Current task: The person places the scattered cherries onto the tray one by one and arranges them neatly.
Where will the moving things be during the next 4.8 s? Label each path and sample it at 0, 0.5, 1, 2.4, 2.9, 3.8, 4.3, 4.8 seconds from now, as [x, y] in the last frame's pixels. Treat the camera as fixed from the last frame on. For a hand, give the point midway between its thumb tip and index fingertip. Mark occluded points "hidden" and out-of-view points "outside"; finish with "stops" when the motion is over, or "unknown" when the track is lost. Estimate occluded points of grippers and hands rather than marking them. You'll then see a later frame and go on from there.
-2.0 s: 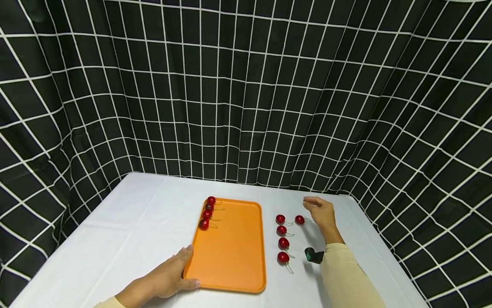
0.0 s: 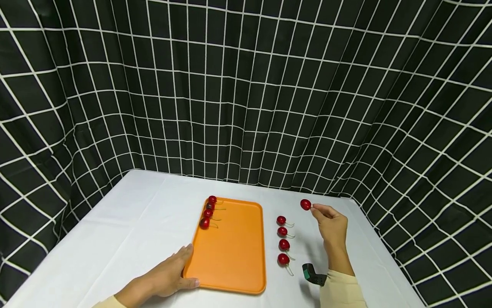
red cherry with stem: [305, 204] [297, 203] [285, 201] [224, 211] [206, 223] [201, 232] stops
right hand: [318, 206] [310, 204] [298, 203] [235, 212] [217, 223] [212, 231] [215, 229] [235, 215]

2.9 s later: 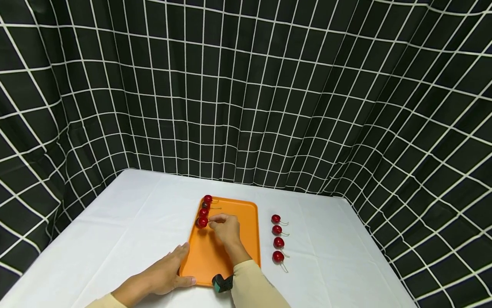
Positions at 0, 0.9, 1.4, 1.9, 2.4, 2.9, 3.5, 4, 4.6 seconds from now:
red cherry with stem: [202, 222] [198, 231] stops
right hand: [213, 222] [208, 229] [211, 228] [232, 214] [271, 214] [295, 232] [289, 250] [286, 260] [284, 266]

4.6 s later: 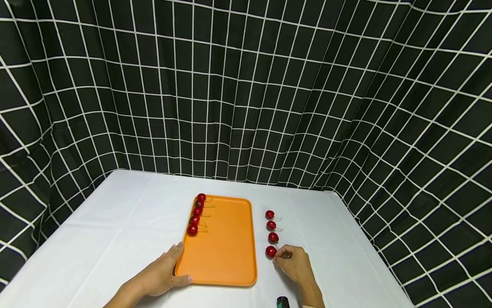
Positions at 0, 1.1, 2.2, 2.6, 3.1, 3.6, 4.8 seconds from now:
red cherry with stem: [271, 252] [252, 217] [207, 217] [194, 230] [191, 239] stops
right hand: [279, 260] [263, 224] [218, 222] [206, 233] [202, 238] stops

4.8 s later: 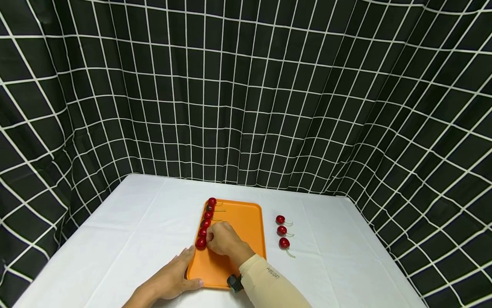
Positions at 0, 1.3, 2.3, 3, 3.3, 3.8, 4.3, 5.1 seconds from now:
red cherry with stem: [284, 243] [284, 243] [284, 243] [284, 242] [285, 236] [284, 233] [262, 225] [211, 236]
right hand: [214, 245] [289, 219] [294, 252] [296, 250] [296, 246] [295, 241] [275, 233] [224, 242]

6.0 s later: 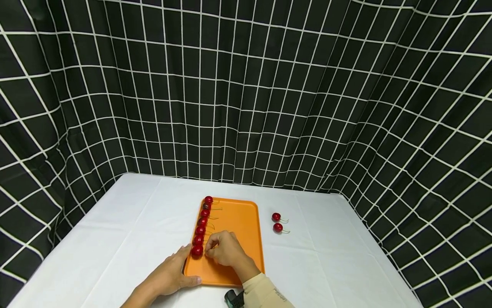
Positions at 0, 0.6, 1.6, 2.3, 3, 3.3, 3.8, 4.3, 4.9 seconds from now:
red cherry with stem: [278, 228] [278, 228] [278, 228] [278, 228] [278, 228] [278, 232] [277, 232] [280, 229] [284, 212]
right hand: [211, 253] [210, 254] [260, 219] [295, 213] [290, 231] [289, 234] [288, 236] [290, 233] [294, 217]

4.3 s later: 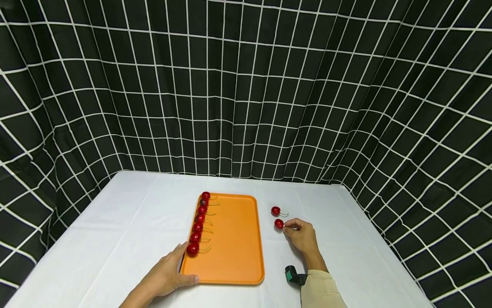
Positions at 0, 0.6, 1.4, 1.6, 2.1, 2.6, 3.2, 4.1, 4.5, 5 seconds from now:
red cherry with stem: [279, 224] [283, 208] [258, 209] [252, 212] [217, 229] [194, 252] [190, 263] stops
right hand: [289, 228] [293, 212] [272, 212] [266, 216] [231, 231] [208, 253] [203, 263] [199, 263] [205, 255] [228, 229]

